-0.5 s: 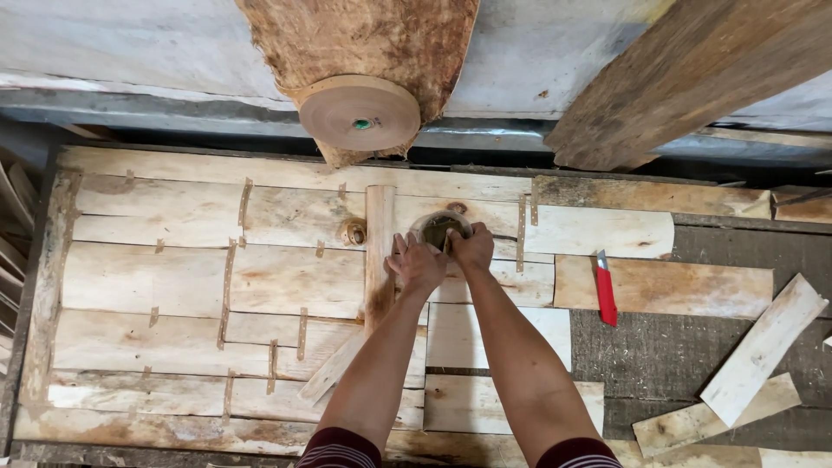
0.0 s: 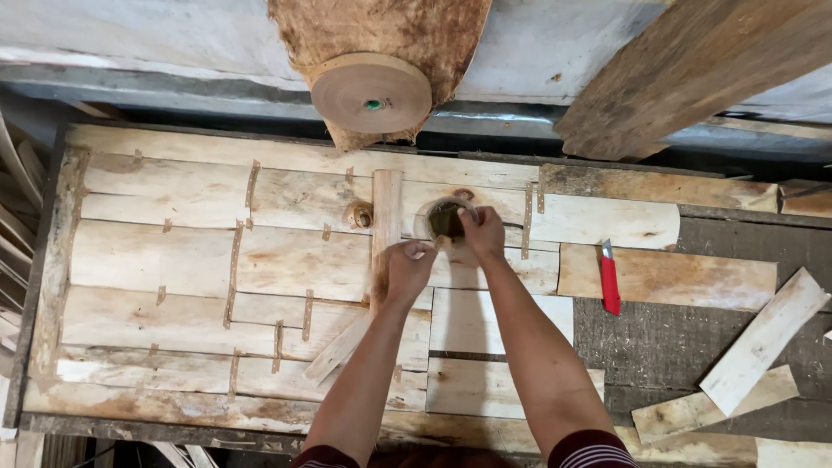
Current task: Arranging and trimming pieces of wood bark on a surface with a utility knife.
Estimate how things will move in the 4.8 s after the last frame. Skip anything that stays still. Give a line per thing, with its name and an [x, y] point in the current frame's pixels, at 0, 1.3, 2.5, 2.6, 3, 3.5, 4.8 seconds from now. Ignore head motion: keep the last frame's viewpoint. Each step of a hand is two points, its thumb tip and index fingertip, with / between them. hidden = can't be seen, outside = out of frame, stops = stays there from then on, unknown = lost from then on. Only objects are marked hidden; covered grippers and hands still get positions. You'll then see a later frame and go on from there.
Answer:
short strip of brown paper tape: [438, 243] [424, 304] [457, 304] [468, 303] [508, 305] stops
white rectangular veneer piece: [502, 324] [502, 324] [502, 324] [502, 324] [480, 315] [481, 314] [487, 313]
left hand: [434, 254]/[432, 252] [420, 321]/[418, 323] [418, 308]/[414, 283] [420, 312]/[412, 282] [416, 308]/[407, 278] [416, 309]/[410, 279] [430, 348]/[428, 286]
right hand: [462, 212]/[474, 217] [428, 297]/[431, 291] [469, 300]/[470, 300] [481, 302]/[481, 300] [518, 301]/[521, 300] [518, 300]/[517, 301] [508, 306]/[511, 306]

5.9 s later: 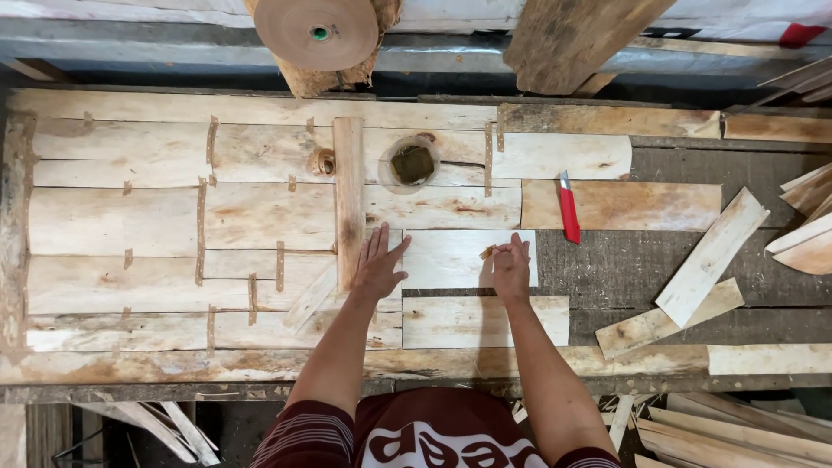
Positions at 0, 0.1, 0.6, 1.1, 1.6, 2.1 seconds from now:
short strip of brown paper tape: [489, 252] [488, 253] [476, 244] [411, 240] [397, 239] [398, 240]
left hand: [407, 277]/[409, 236] [407, 277]/[409, 236] [406, 276]/[407, 236] [404, 276]/[392, 233] [404, 272]/[389, 229] [401, 273]/[397, 235]
right hand: [494, 251]/[495, 250] [494, 252]/[495, 250] [486, 245]/[486, 243] [413, 238]/[416, 239] [405, 227]/[404, 229] [403, 226]/[404, 229]

